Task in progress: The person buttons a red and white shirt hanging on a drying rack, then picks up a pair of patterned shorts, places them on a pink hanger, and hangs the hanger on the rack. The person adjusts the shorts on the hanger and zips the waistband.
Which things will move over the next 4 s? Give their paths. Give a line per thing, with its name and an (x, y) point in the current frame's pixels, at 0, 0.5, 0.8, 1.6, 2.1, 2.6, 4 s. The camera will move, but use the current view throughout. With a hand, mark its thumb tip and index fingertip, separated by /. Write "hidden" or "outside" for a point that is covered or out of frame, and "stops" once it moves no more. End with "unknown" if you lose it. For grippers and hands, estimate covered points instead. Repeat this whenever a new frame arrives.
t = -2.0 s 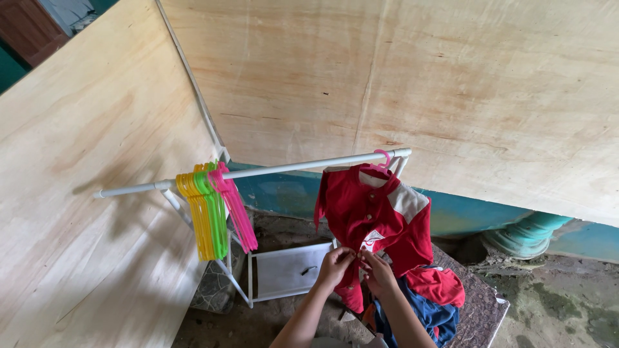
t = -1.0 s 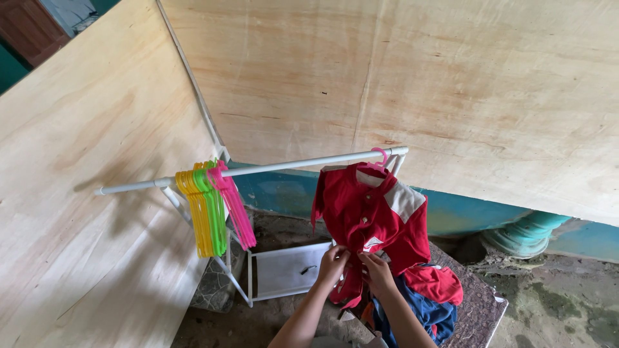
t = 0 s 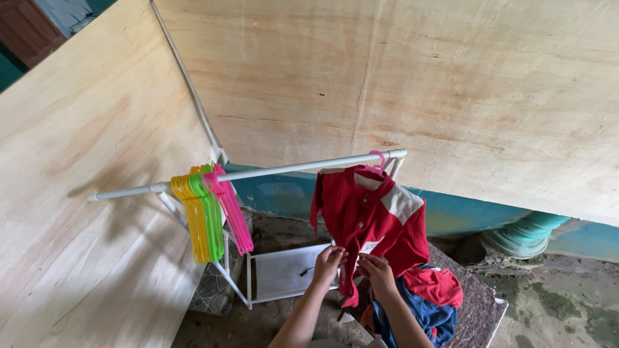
left hand: (343, 253)/(345, 250) (343, 254)/(346, 251) (344, 253)/(347, 251) (353, 261)/(357, 259) (377, 276)/(380, 276) (395, 288)/(398, 287) (400, 314)/(400, 308)
right hand: (363, 260)/(358, 255) (369, 260)/(365, 256) (377, 259)/(372, 255) (398, 271)/(393, 267) (427, 297)/(422, 293) (442, 315)/(439, 309) (415, 344)/(417, 339)

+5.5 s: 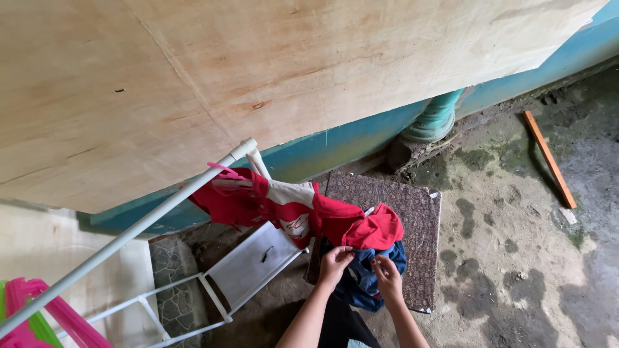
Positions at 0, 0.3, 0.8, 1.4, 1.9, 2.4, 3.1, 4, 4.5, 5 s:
red, blue and white patterned shorts: (371, 240) (371, 242) (365, 249) (349, 261) (324, 271) (278, 286) (246, 296) (209, 314) (212, 314) (211, 308)
left hand: (354, 256)/(353, 249) (354, 254)/(356, 249) (350, 243)/(352, 241) (336, 235)/(334, 235) (308, 236)/(308, 234) (260, 247)/(264, 243) (221, 259)/(225, 254) (195, 265)/(202, 258) (199, 262)/(205, 256) (212, 266)/(209, 256)
right hand: (372, 262)/(372, 259) (380, 261)/(379, 255) (380, 250)/(378, 245) (374, 235)/(370, 232) (350, 227)/(346, 221) (302, 231)/(299, 229) (264, 240)/(260, 237) (222, 273)/(221, 257) (221, 270)/(222, 263) (215, 255)/(213, 251)

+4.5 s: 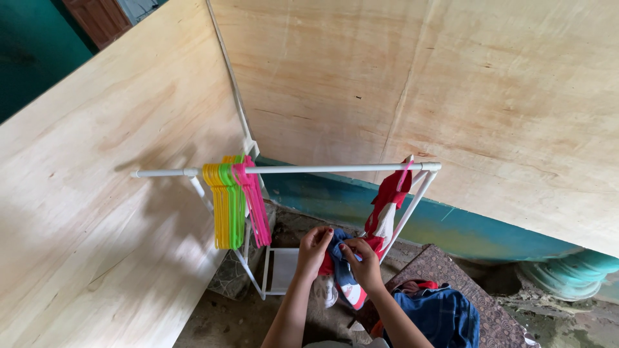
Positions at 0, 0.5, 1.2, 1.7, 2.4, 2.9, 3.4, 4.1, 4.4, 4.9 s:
red, blue and white patterned shorts: (340, 269) (338, 265) (346, 260) (351, 269) (345, 274) (352, 270) (354, 264) (342, 271) stops
left hand: (332, 233)/(334, 232) (331, 242)/(332, 235) (326, 240)/(329, 238) (338, 237)/(340, 236) (342, 243)/(344, 239) (335, 251)/(338, 246) (339, 238)/(342, 235) (348, 240)/(349, 236) (344, 241)/(345, 239) (334, 248)/(336, 245)
right hand: (341, 249)/(342, 245) (346, 236)/(343, 232) (365, 225)/(363, 225) (371, 231)/(372, 225) (355, 241)/(351, 240) (372, 233)/(365, 232) (377, 240)/(372, 238) (356, 245)/(352, 239) (356, 244)/(352, 240) (366, 239)/(360, 236)

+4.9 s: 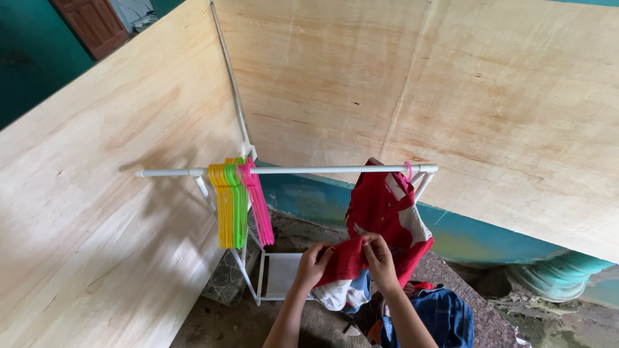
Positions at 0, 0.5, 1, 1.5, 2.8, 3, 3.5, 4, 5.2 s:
left hand: (333, 251)/(335, 248) (329, 242)/(331, 245) (337, 236)/(339, 240) (345, 245)/(346, 245) (345, 241)/(346, 236) (349, 240)/(348, 237) (349, 244)/(348, 234) (353, 273)/(345, 256) (350, 244)/(353, 241)
right hand: (364, 242)/(358, 239) (370, 246)/(366, 242) (369, 250)/(363, 245) (352, 255)/(347, 242) (360, 249)/(353, 240) (356, 248)/(350, 239) (358, 240)/(355, 239) (378, 225)/(375, 223) (354, 251)/(353, 232)

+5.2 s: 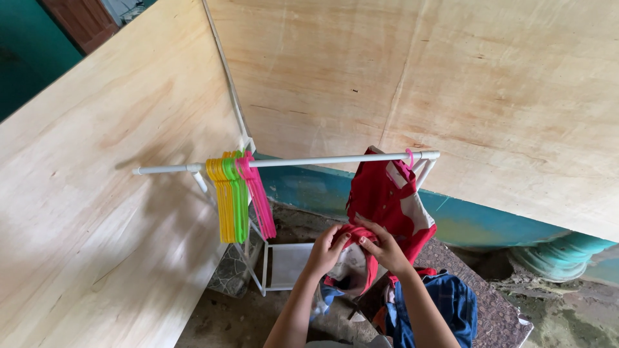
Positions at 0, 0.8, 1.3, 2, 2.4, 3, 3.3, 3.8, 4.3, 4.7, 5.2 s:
red, blue and white patterned shorts: (349, 265) (350, 262) (355, 253) (354, 256) (348, 257) (340, 254) (342, 255) (335, 247) (314, 261) (303, 264) (288, 264)
left hand: (351, 233)/(354, 230) (359, 250)/(356, 230) (352, 253)/(351, 237) (351, 240)/(351, 230) (344, 229)/(341, 219) (335, 227)/(337, 219) (333, 232)/(332, 223) (323, 236)/(321, 230) (306, 240)/(306, 233) (287, 245)/(283, 239) (272, 249)/(270, 241)
right hand: (356, 240)/(354, 221) (368, 223)/(365, 224) (379, 214)/(375, 217) (378, 215)/(378, 206) (363, 233)/(371, 221) (366, 240)/(363, 234) (369, 237)/(364, 232) (374, 231)/(370, 223) (334, 214)/(331, 207) (296, 206)/(291, 201) (271, 205)/(266, 199)

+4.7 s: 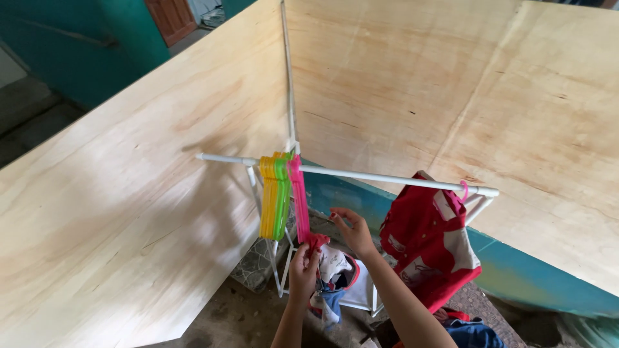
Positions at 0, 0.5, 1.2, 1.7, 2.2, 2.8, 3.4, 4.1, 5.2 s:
red, blue and white patterned shorts: (331, 276) (317, 272) (312, 273) (311, 274) (319, 275) (335, 278) (352, 280) (365, 281) (365, 268)
pink plastic hanger: hidden hidden (304, 187) (307, 188) (317, 188) (348, 203) (380, 222) (399, 241) (405, 261)
left hand: (318, 254)/(316, 246) (303, 254)/(303, 246) (296, 255)/(296, 250) (298, 256)/(299, 249) (305, 257)/(305, 250) (326, 256)/(326, 248) (347, 258)/(347, 252) (361, 258)/(360, 250) (364, 238)/(362, 229)
right hand: (335, 216)/(331, 210) (310, 211)/(306, 204) (293, 208)/(300, 186) (304, 208)/(304, 189) (314, 208)/(317, 186) (347, 227)/(347, 203) (387, 249)/(386, 227) (413, 267)/(410, 249) (423, 277)/(421, 263)

